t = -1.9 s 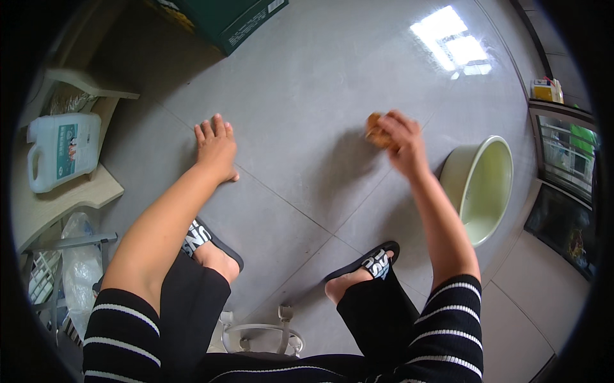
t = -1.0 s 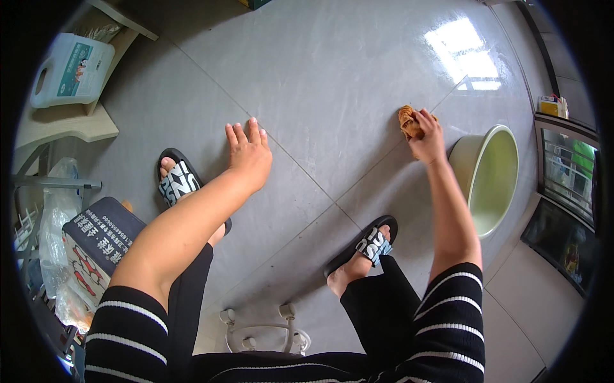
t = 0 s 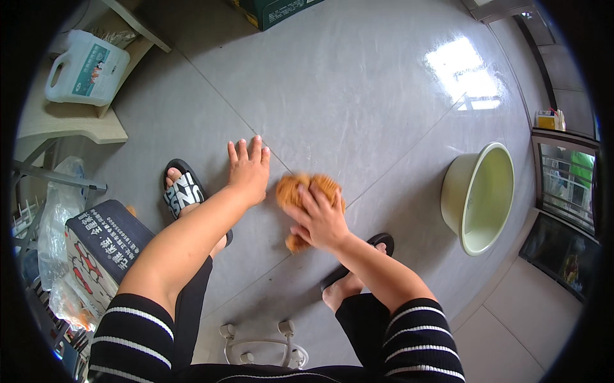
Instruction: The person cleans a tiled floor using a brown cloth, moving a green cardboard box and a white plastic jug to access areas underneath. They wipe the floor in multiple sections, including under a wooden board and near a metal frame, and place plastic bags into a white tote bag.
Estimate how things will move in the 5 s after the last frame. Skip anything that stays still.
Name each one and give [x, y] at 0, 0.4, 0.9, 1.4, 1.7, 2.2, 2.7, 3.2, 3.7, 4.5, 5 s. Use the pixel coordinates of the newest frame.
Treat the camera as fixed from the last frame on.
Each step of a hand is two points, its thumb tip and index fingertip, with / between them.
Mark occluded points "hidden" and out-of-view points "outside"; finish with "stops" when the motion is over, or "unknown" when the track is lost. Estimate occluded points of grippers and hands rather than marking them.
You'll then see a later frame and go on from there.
brown cloth: [305, 196] [395, 127] [324, 151] [319, 174] [330, 172] [357, 194] [289, 110] [405, 148] [294, 173] [310, 185] [307, 195]
Hello Kitty box stool: [104, 254] [104, 254] [104, 254] [104, 254] [104, 254] [104, 254] [104, 254] [104, 254] [104, 254] [103, 266] [96, 300]
right hand: [301, 221]/[295, 196] [387, 131]/[397, 115] [324, 162]/[328, 141] [327, 170]/[330, 150] [334, 164]/[339, 149] [364, 188]/[364, 178] [292, 126]/[284, 107] [404, 145]/[415, 125] [289, 189]/[273, 173] [310, 204]/[290, 181] [219, 209]/[219, 197]

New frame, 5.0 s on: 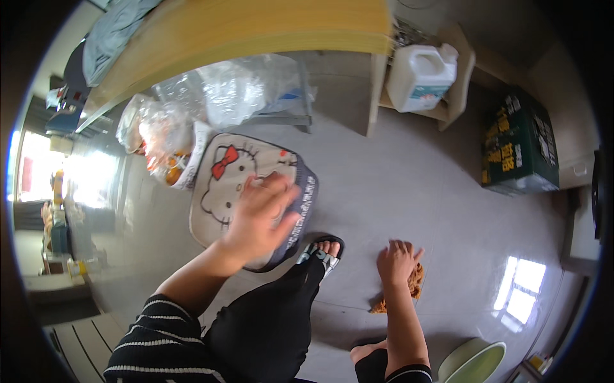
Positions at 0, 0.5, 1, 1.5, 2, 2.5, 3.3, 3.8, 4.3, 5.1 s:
brown cloth: [411, 285] [411, 285] [411, 285] [411, 285] [411, 285] [411, 285] [411, 285] [411, 285] [387, 273] [324, 216]
Hello Kitty box stool: [248, 199] [243, 198] [237, 198] [250, 196] [245, 203] [189, 260] [156, 236] [142, 229] [142, 229] hidden
white tote bag with items: [177, 148] [177, 148] [163, 170] [182, 175] stops
left hand: [291, 221]/[289, 195] [179, 174]/[181, 181] [161, 203]/[166, 200] [206, 216]/[182, 202] [211, 229]/[214, 218] [168, 288]/[173, 275] [159, 282]/[150, 258] [172, 210]/[161, 190] [306, 209]/[312, 183] [276, 216]/[286, 187]
right hand: [383, 254]/[387, 247] [283, 226]/[311, 209] [282, 226]/[298, 208] [297, 214]/[315, 193] [293, 225]/[307, 209] [224, 276]/[222, 251] [374, 245]/[377, 229] [382, 251]/[385, 243] [381, 265]/[394, 258] [331, 231]/[324, 216]

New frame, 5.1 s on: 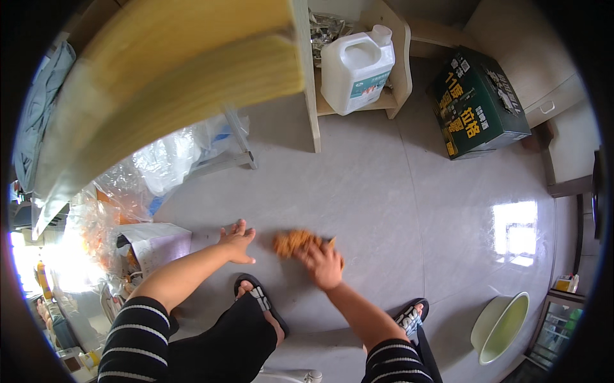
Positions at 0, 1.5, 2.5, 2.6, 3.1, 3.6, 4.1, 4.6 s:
brown cloth: [301, 245] [297, 143] [303, 164] [299, 151] [298, 145] [303, 160] [298, 186] [300, 165]
left hand: [253, 263]/[253, 229] [287, 141]/[287, 125] [300, 189]/[286, 167] [297, 157]/[281, 142] [293, 149]/[278, 138] [300, 170]/[285, 152] [291, 224]/[288, 202] [294, 163]/[283, 147]
right hand: [314, 259]/[301, 247] [312, 217]/[308, 203] [318, 238]/[322, 223] [317, 244]/[321, 229] [324, 253]/[332, 238] [320, 249]/[326, 233] [293, 201]/[294, 181] [292, 219]/[298, 204]

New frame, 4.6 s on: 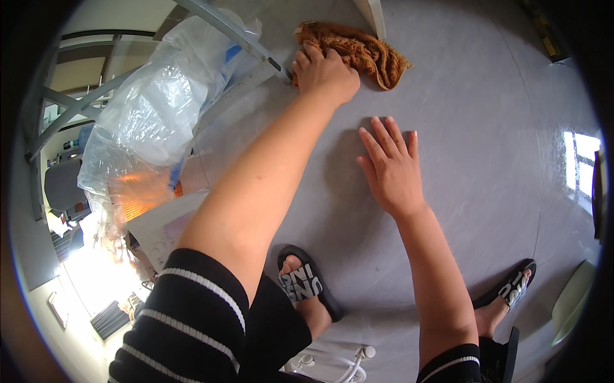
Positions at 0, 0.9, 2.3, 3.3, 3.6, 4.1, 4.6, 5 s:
brown cloth: [355, 53] [338, 63] [297, 37] [362, 148] [371, 157] [395, 220] [392, 216] [386, 213]
large clear plastic bag: [158, 107] [158, 107] [158, 107] [158, 107] [158, 107] [122, 121] [117, 144] [130, 126]
left hand: [345, 68]/[324, 52] [311, 102]/[298, 85] [279, 108]/[262, 100] [386, 186]/[370, 163] [188, 95]/[162, 75] [94, 113]/[90, 101] [113, 175]/[103, 165] [129, 172]/[123, 139]
right hand: [361, 154]/[366, 128] [329, 108]/[316, 64] [295, 75]/[283, 53] [380, 133]/[363, 110] [381, 222]/[348, 184] [405, 260]/[386, 249] [406, 262]/[384, 249] [404, 258]/[378, 248]

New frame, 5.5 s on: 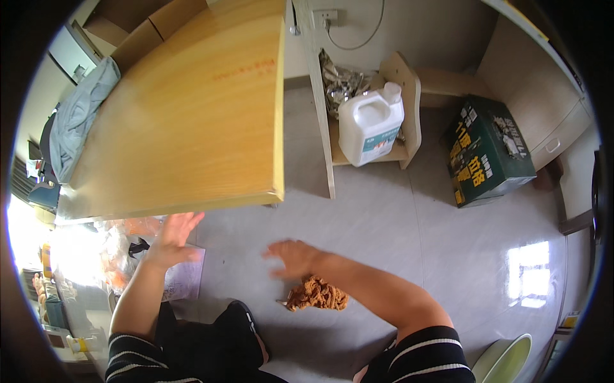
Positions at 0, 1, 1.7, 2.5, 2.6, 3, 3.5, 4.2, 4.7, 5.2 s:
brown cloth: [317, 295] [317, 295] [317, 295] [317, 295] [317, 295] [317, 295] [317, 295] [318, 222] [316, 239] [232, 110]
wooden table with metal frame: [182, 120] [184, 111] [162, 130] [134, 139] [133, 137] [131, 135] [164, 121] stops
left hand: [192, 256]/[194, 191] [77, 203]/[78, 189] [75, 202]/[77, 192] [62, 196]/[64, 195] [77, 184]/[59, 178] [133, 180]/[107, 150] [150, 243]/[121, 211] [263, 171]/[250, 162] [260, 173]/[250, 164] [235, 163]/[225, 159]
right hand: [280, 274]/[271, 256] [238, 95]/[233, 60] [153, 122]/[165, 88] [115, 130]/[133, 113] [122, 111]/[141, 109] [125, 119]/[125, 119] [246, 216]/[254, 188] [310, 230]/[310, 215] [311, 256]/[300, 243] [245, 122]/[236, 116]

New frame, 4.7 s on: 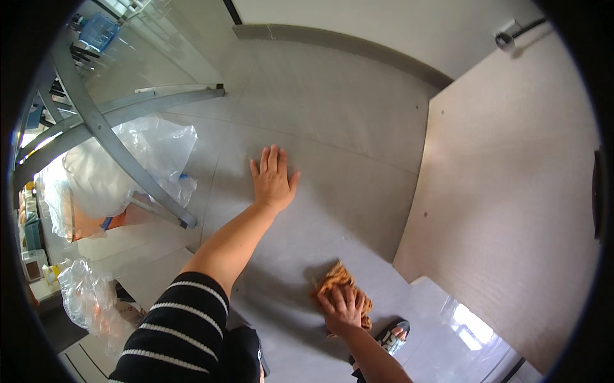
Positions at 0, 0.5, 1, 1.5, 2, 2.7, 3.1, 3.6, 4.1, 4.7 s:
brown cloth: [341, 292] [273, 75] [288, 57] [325, 57] [327, 142] [368, 90] [364, 111] [452, 87] [347, 68] [368, 71]
left hand: [294, 172]/[281, 150] [258, 140]/[242, 126] stops
right hand: [328, 307]/[322, 291] [293, 91]/[278, 76] [293, 89]/[279, 78] [353, 77]/[342, 65] [334, 164]/[330, 161] [373, 106]/[380, 94] [383, 123]/[380, 122] [430, 93]/[433, 97] [357, 98]/[352, 92] [365, 108]/[367, 102]

